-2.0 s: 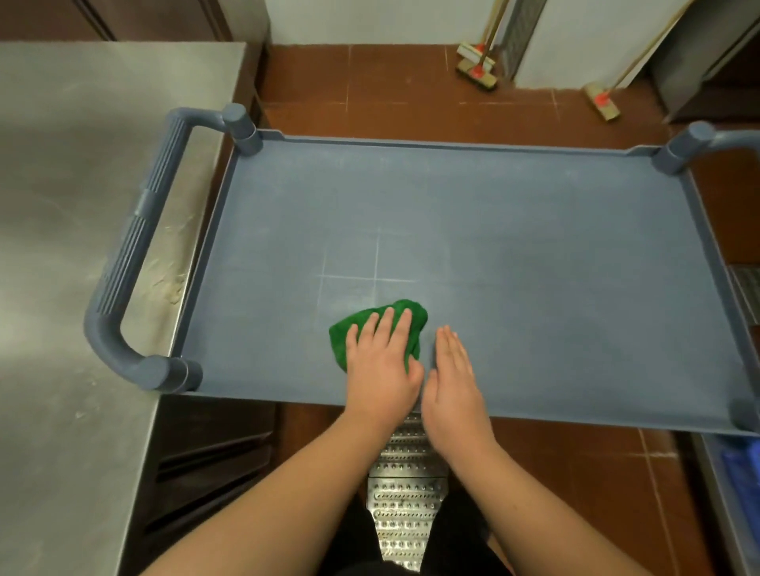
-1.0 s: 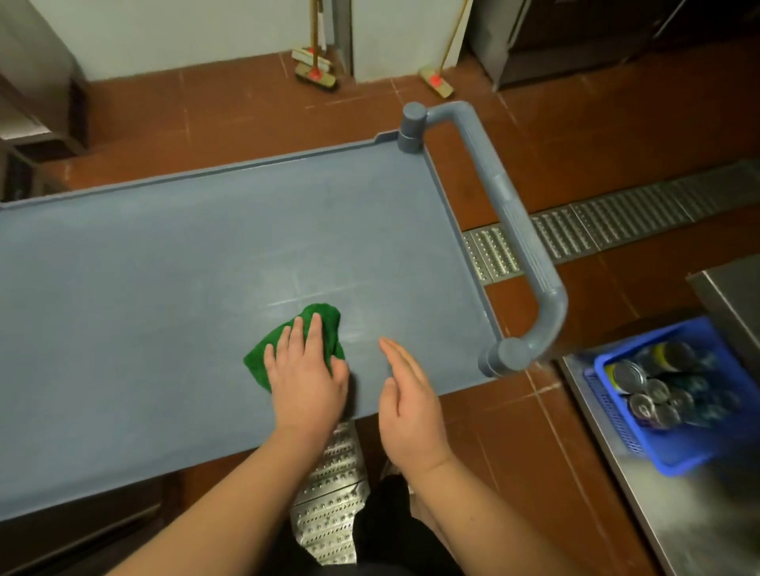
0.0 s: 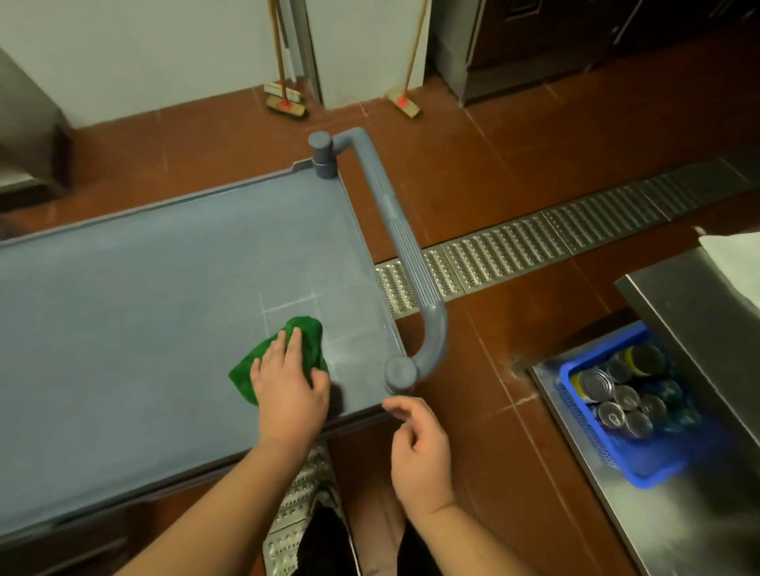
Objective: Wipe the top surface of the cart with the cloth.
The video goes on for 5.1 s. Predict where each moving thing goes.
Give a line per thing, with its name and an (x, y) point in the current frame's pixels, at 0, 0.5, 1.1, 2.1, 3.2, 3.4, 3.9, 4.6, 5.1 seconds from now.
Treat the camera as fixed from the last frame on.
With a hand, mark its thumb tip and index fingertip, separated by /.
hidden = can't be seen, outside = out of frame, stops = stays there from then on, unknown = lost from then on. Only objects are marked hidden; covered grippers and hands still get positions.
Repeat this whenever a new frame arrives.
green cleaning cloth: (279, 356) (328, 346) (362, 332) (355, 303) (355, 327) (351, 322) (340, 268) (279, 392) (257, 394)
left hand: (314, 370)/(294, 332) (359, 360)/(338, 319) (382, 340)/(382, 307) (369, 285)/(358, 282) (374, 328)/(361, 320) (367, 309)/(353, 304) (356, 262)/(341, 260) (272, 391)/(258, 391) (232, 401)/(236, 373)
right hand: (405, 430)/(383, 401) (459, 364)/(461, 349) (430, 293)/(429, 266) (398, 265)/(413, 208) (395, 274)/(413, 217) (395, 281)/(412, 224) (396, 282)/(410, 226) (392, 273)/(405, 220) (273, 372)/(265, 335)

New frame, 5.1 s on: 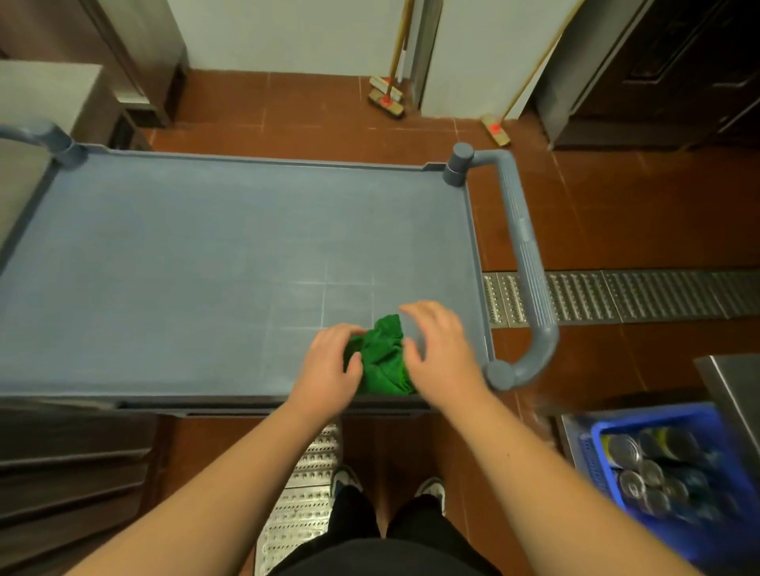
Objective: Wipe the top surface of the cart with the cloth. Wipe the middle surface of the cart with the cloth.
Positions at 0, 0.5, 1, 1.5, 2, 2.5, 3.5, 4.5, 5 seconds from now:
green cleaning cloth: (382, 356) (358, 355) (161, 354) outside (228, 325) (317, 320) (239, 342) (268, 429) (273, 410)
left hand: (356, 354)/(364, 332) (227, 381)/(237, 352) (4, 370)/(24, 339) outside (60, 371)/(85, 342) (200, 342)/(190, 301) (121, 370)/(129, 335) (237, 416)/(244, 396) (260, 413)/(265, 391)
right hand: (406, 342)/(403, 308) (353, 380)/(362, 343) (150, 379)/(170, 343) outside (219, 346)/(238, 324) (300, 337)/(321, 311) (236, 357)/(252, 331) (267, 437)/(274, 414) (273, 418)/(279, 394)

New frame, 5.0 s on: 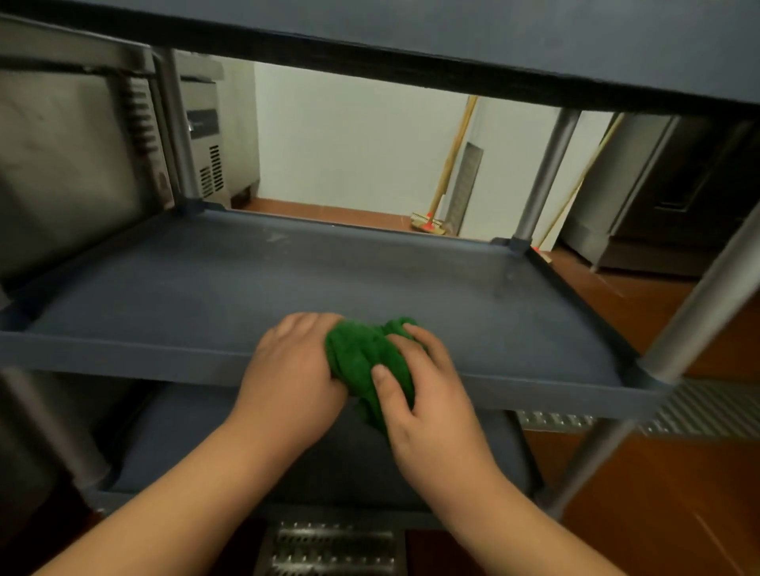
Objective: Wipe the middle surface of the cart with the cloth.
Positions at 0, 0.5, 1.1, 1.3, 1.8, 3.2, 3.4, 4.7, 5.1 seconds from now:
green cleaning cloth: (370, 362) (416, 324) (490, 344) (553, 346) (552, 345) (235, 324) (165, 318) (545, 352) (568, 349)
left hand: (336, 370)/(346, 339) (364, 335)/(366, 313) (384, 350)/(369, 324) (395, 349)/(377, 326) (329, 370)/(319, 347) (121, 358)/(81, 287) (83, 355)/(46, 294) (401, 339)/(402, 304) (366, 330)/(369, 298)
right hand: (378, 366)/(384, 333) (426, 321)/(430, 294) (496, 339)/(505, 321) (557, 343)/(569, 333) (558, 354)/(568, 327) (244, 339)/(236, 314) (170, 333)/(165, 307) (580, 373)/(544, 354) (584, 370)/(567, 327)

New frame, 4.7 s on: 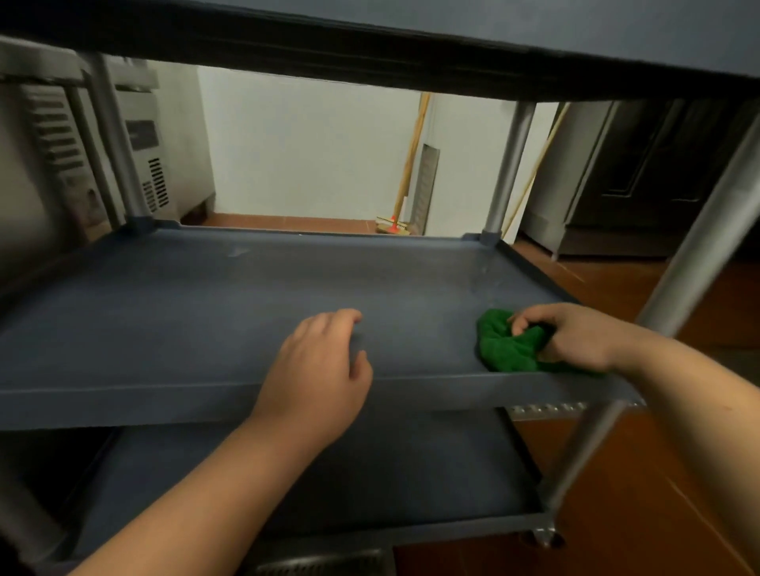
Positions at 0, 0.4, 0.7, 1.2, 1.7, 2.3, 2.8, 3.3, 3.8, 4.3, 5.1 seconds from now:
green cleaning cloth: (511, 342) (533, 336) (375, 331) outside (77, 332) (496, 321) (519, 320) (229, 310) outside (309, 296) (503, 290)
left hand: (360, 345)/(358, 307) (322, 340)/(323, 304) (213, 344)/(212, 318) outside outside (349, 326)/(355, 298) (296, 331)/(302, 306) (48, 367)/(63, 336) outside (206, 299)/(211, 272) (302, 304)/(306, 300)
right hand: (547, 360)/(510, 344) (551, 356)/(531, 314) (385, 343)/(387, 310) outside/(24, 330) (99, 326)/(88, 299) (525, 318)/(502, 297) (538, 320)/(523, 291) (236, 315)/(233, 287) outside (331, 291)/(309, 277) (523, 292)/(506, 273)

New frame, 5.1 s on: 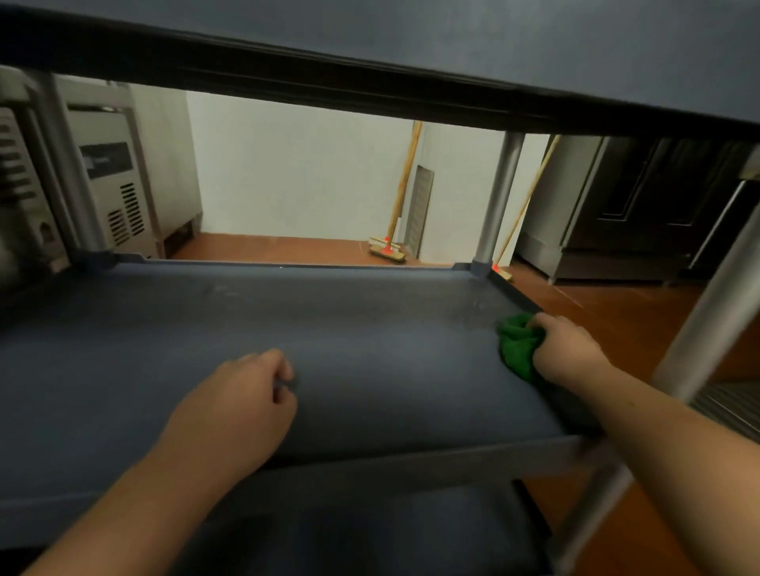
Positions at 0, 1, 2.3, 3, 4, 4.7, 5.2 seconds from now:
green cleaning cloth: (520, 346) outside (525, 338) (197, 325) (301, 322) (521, 324) (512, 334)
left hand: (283, 382)/(289, 375) outside (336, 357)/(343, 341) outside (167, 364)/(172, 359) (339, 384)/(328, 345) (300, 399)/(293, 359)
right hand: (545, 351)/(522, 326) outside (550, 344)/(530, 321) (201, 323)/(199, 303) (321, 313)/(306, 300) (546, 326)/(522, 312) (536, 334)/(511, 317)

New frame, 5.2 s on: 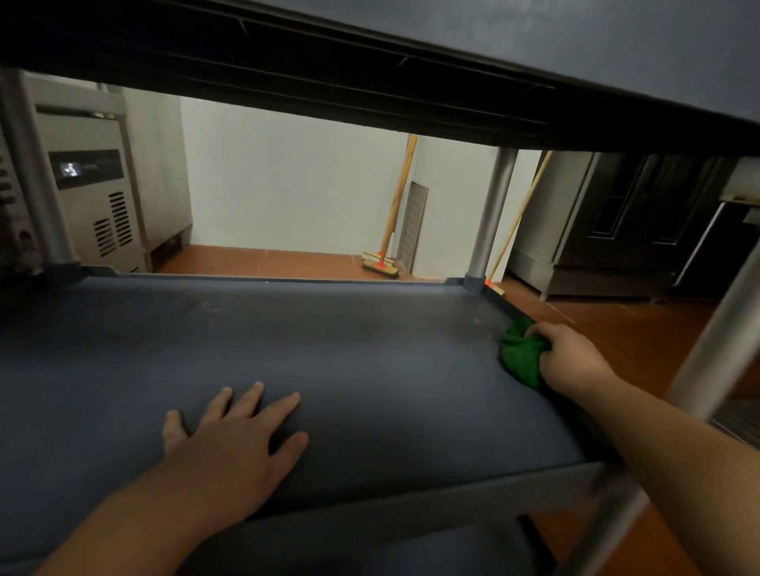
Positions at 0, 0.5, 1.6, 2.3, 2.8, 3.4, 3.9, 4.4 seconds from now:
green cleaning cloth: (522, 353) (498, 338) (28, 348) (170, 338) (470, 328) (494, 325) (491, 326) (473, 314)
left hand: (306, 426)/(297, 381) (277, 419)/(282, 402) outside (57, 383)/(64, 383) (341, 346)/(341, 331) (320, 353)/(326, 332) (315, 369)/(322, 347) (300, 353)/(299, 329)
right hand: (548, 353)/(522, 335) (518, 331)/(500, 320) (50, 328)/(33, 321) (165, 341)/(171, 314) (474, 323)/(469, 318) (500, 320)/(499, 322) (500, 326)/(498, 322) (473, 308)/(470, 306)

